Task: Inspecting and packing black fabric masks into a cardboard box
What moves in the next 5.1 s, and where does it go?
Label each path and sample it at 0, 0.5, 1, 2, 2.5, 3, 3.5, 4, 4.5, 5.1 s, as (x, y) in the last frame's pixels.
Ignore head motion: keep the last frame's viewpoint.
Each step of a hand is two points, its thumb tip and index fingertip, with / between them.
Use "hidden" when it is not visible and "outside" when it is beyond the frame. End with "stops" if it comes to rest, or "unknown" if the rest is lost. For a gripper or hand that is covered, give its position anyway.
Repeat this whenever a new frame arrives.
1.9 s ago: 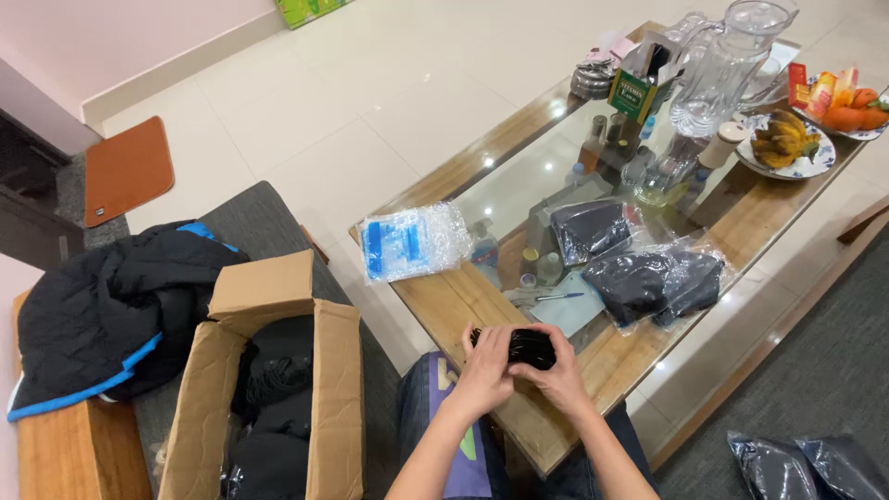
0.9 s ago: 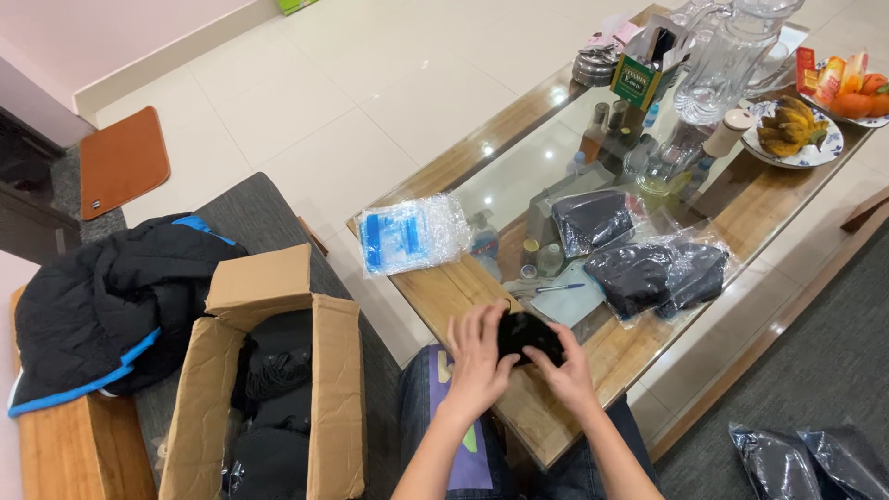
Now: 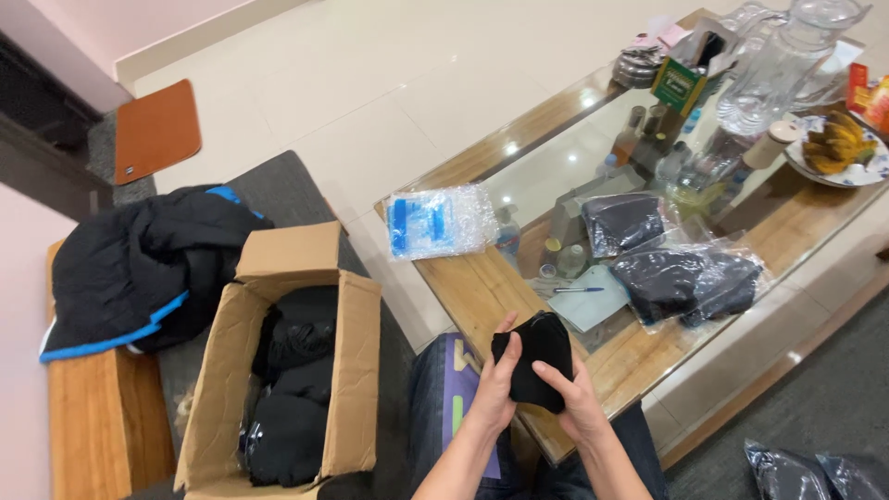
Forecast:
stack of black fabric masks: (535, 360) (564, 348) (548, 356) (547, 356) (570, 348) (596, 338) (567, 359) (567, 358) (572, 349) (561, 364)
clear plastic bag with blue print: (439, 222) (439, 222) (439, 222) (441, 217) (469, 251) (515, 305) (514, 303) (530, 303) (547, 308) (543, 326)
left hand: (514, 335)/(517, 314) (368, 305)/(375, 294) (450, 252)/(437, 222) (436, 239)/(433, 243) (462, 295)/(469, 293) (541, 341)/(522, 340) (529, 332)/(524, 341) (535, 340)/(538, 335) (553, 372)/(559, 343) (544, 361)/(546, 344)
right hand: (537, 364)/(536, 341) (566, 350)/(565, 331) (551, 360)/(549, 351) (548, 357)/(548, 348) (572, 349)/(574, 335) (596, 339)/(605, 332) (564, 360)/(567, 351) (557, 358)/(564, 345) (568, 350)/(572, 333) (563, 355)/(561, 340)

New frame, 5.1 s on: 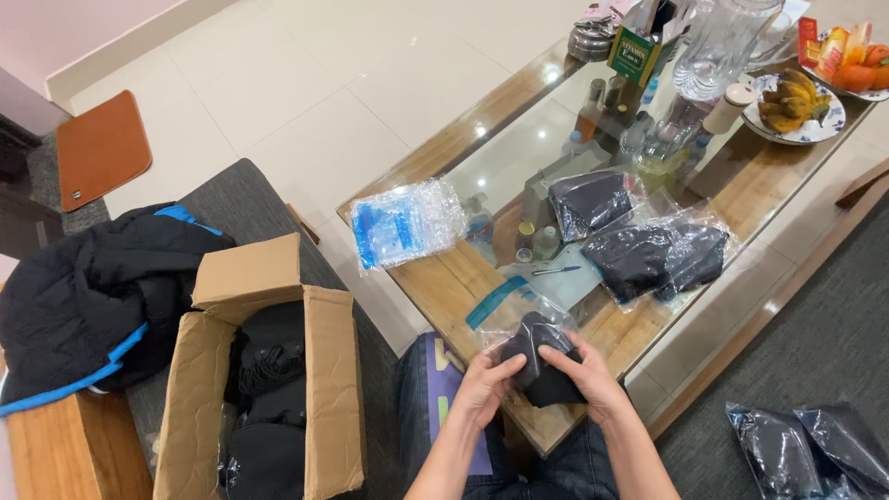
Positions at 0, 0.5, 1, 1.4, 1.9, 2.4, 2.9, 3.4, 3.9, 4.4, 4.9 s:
stack of black fabric masks: (542, 358) (527, 330) (511, 373) (499, 350) (535, 346) (589, 291) (621, 238) stops
clear plastic bag with blue print: (520, 322) (518, 326) (511, 379) (503, 355) (534, 346) (584, 291) (623, 235) stops
stack of black fabric masks: (271, 350) (271, 350) (271, 350) (271, 350) (271, 350) (271, 350) (271, 350) (271, 350) (271, 350) (271, 350) (286, 336)
left hand: (524, 357)/(525, 338) (537, 368)/(529, 346) (504, 370)/(506, 351) (486, 354)/(498, 334) (519, 359)/(516, 325) (480, 359)/(472, 334) (461, 381)/(464, 364) (461, 380)/(464, 363) (448, 400)/(455, 382) (199, 405)/(202, 386) (267, 324)/(248, 330)
right hand: (543, 349)/(540, 333) (546, 341)/(550, 311) (533, 343)/(516, 337) (510, 371)/(540, 315) (544, 365)/(549, 334) (594, 297)/(607, 285) (627, 243)/(642, 238) (641, 262)/(710, 242) (655, 276)/(683, 250) (527, 375)/(526, 363) (526, 374)/(520, 368)

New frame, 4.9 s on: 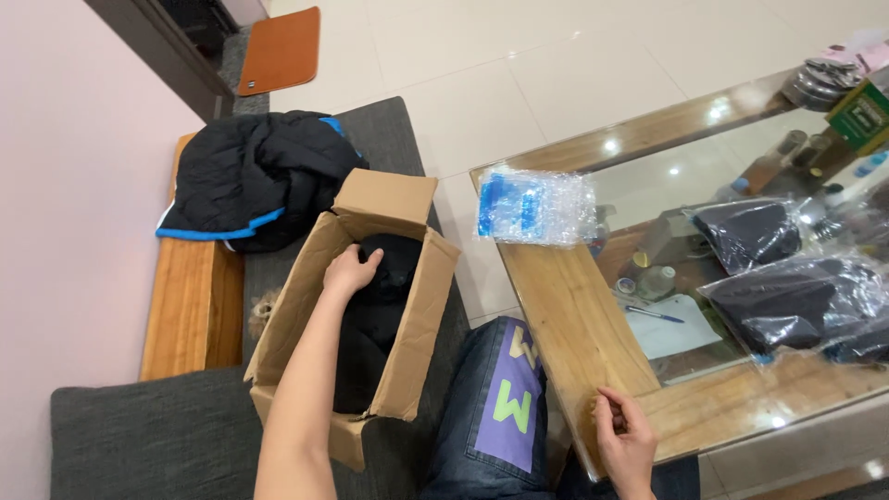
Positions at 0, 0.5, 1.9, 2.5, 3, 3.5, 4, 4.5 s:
stack of black fabric masks: (389, 267) (387, 267) (515, 299) (624, 375) (615, 374) (619, 382) (613, 364) (585, 362)
left hand: (379, 250)/(359, 248) (390, 246)/(362, 247) (512, 309)/(502, 274) (604, 386)/(620, 359) (615, 394)/(621, 349) (623, 404)/(637, 370) (616, 421)/(614, 417) (594, 382)/(589, 364)
right hand: (603, 401)/(599, 392) (601, 400)/(596, 394) (594, 398)/(608, 374) (630, 386)/(641, 365) (624, 405)/(637, 366) (627, 404)/(630, 377) (633, 390)/(640, 364) (627, 393)/(653, 365)

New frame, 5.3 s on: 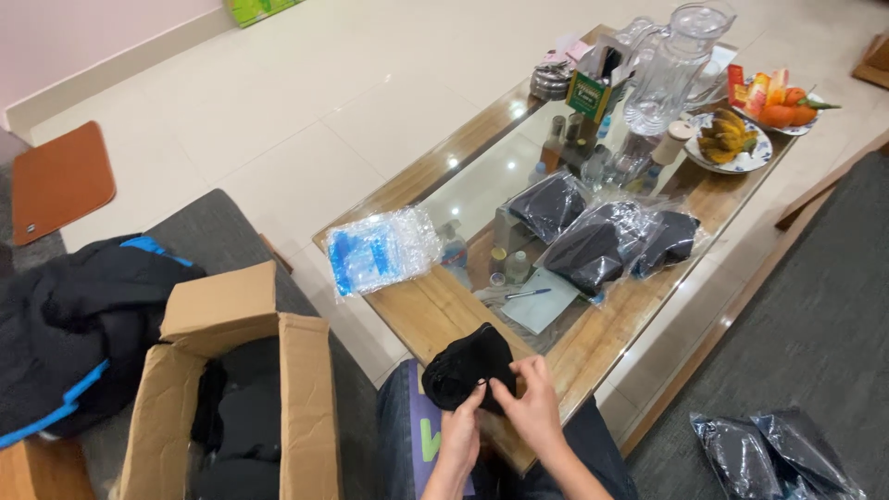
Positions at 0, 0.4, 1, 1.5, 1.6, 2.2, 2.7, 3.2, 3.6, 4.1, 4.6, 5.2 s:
stack of black fabric masks: (469, 369) (464, 368) (432, 370) (452, 372) (455, 373) (464, 377) (467, 379) (462, 378) (461, 380) (424, 372) (443, 370) (452, 371)
black fabric mask: hidden hidden hidden hidden hidden hidden hidden hidden (493, 351) (508, 344) stops
left hand: (483, 384)/(478, 371) (478, 383)/(470, 368) (443, 381)/(427, 367) (463, 386)/(450, 368) (467, 385)/(452, 368) (483, 389)/(475, 369) (485, 390)/(472, 371) (484, 386)/(471, 373) (488, 394)/(473, 374) (443, 383)/(427, 372) (460, 387)/(443, 370) (470, 389)/(458, 371)
right hand: (495, 381)/(507, 371) (503, 378)/(501, 365) (529, 361)/(535, 357) (530, 359)/(541, 345) (530, 358)/(541, 344) (498, 383)/(498, 347) (502, 380)/(506, 343) (499, 384)/(496, 371) (504, 382)/(502, 373) (531, 353)/(532, 357) (536, 356)/(542, 345) (531, 359)/(537, 344)

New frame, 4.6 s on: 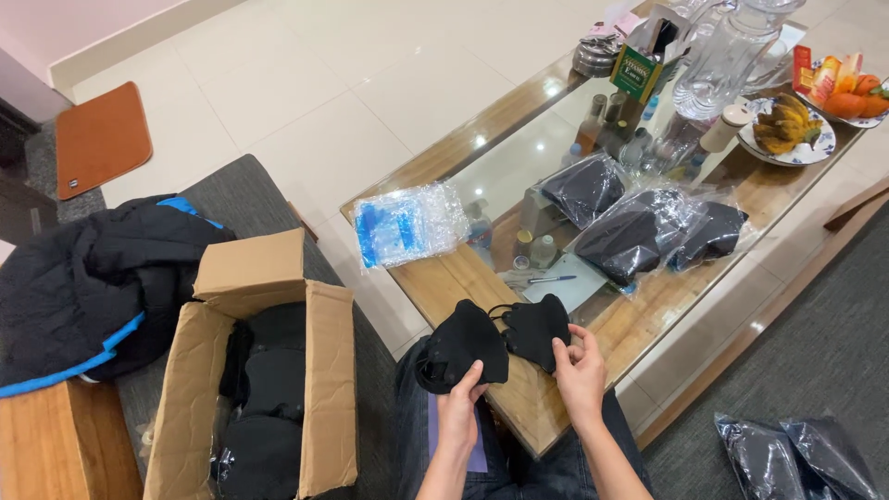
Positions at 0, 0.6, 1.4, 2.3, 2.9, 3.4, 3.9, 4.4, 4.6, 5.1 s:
stack of black fabric masks: (463, 347) (472, 349) (484, 354) (474, 355) (447, 346) (459, 345) (474, 347) (489, 354) (489, 355) (481, 351)
black fabric mask: hidden hidden hidden (509, 333) (534, 327) (536, 328) (539, 325) (551, 319) stops
left hand: (479, 365)/(462, 348) (489, 368)/(477, 349) (501, 374)/(490, 356) (499, 375)/(488, 357) (467, 364)/(450, 348) (476, 366)/(458, 347) (491, 371)/(478, 350) (506, 378)/(491, 353) stops
right hand: (558, 341)/(565, 331) (553, 344)/(560, 329) (531, 351)/(528, 328) (517, 364)/(514, 355) (557, 339)/(560, 337) (554, 349)/(566, 329) (542, 353)/(550, 335) (537, 353)/(532, 332) (534, 354)/(532, 329) (514, 368)/(517, 360)

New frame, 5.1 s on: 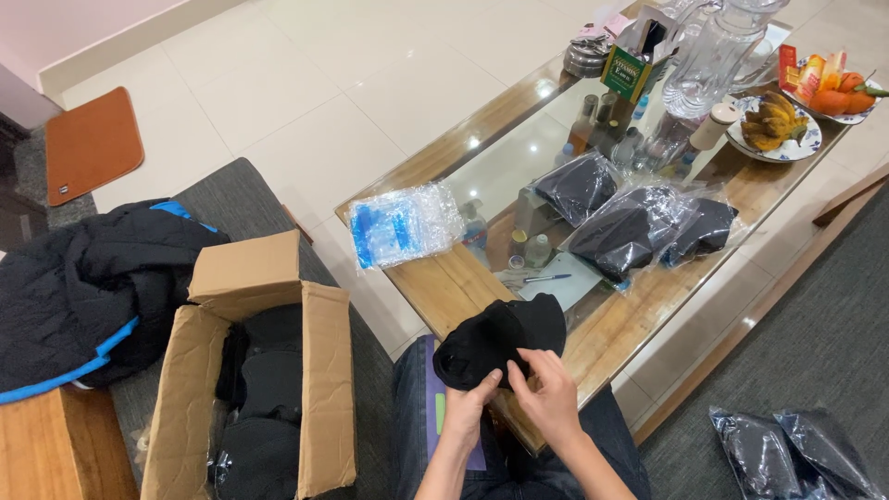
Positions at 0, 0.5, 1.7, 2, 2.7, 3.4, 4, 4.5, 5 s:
stack of black fabric masks: (478, 349) (456, 345) (471, 345) (489, 350) (484, 355) (487, 356) (469, 361) (439, 343) (446, 346)
black fabric mask: hidden (503, 342) (534, 325) (548, 316) (548, 316) (548, 316) (548, 316) (548, 316) hidden
black fabric mask: hidden hidden hidden hidden hidden hidden (492, 331) (508, 342) (531, 325)
left hand: (500, 374)/(484, 352) (479, 363)/(463, 344) (488, 366)/(469, 344) (506, 375)/(490, 346) (504, 376)/(489, 355) (507, 376)/(491, 348) (496, 375)/(485, 356) (467, 364)/(456, 351) (467, 364)/(435, 344)
right hand: (511, 364)/(514, 357) (526, 354)/(527, 350) (548, 338)/(548, 325) (520, 355)/(528, 321) (535, 348)/(533, 324) (522, 356)/(521, 345) (517, 362)/(511, 357) (530, 354)/(529, 351) (554, 338)/(564, 330)

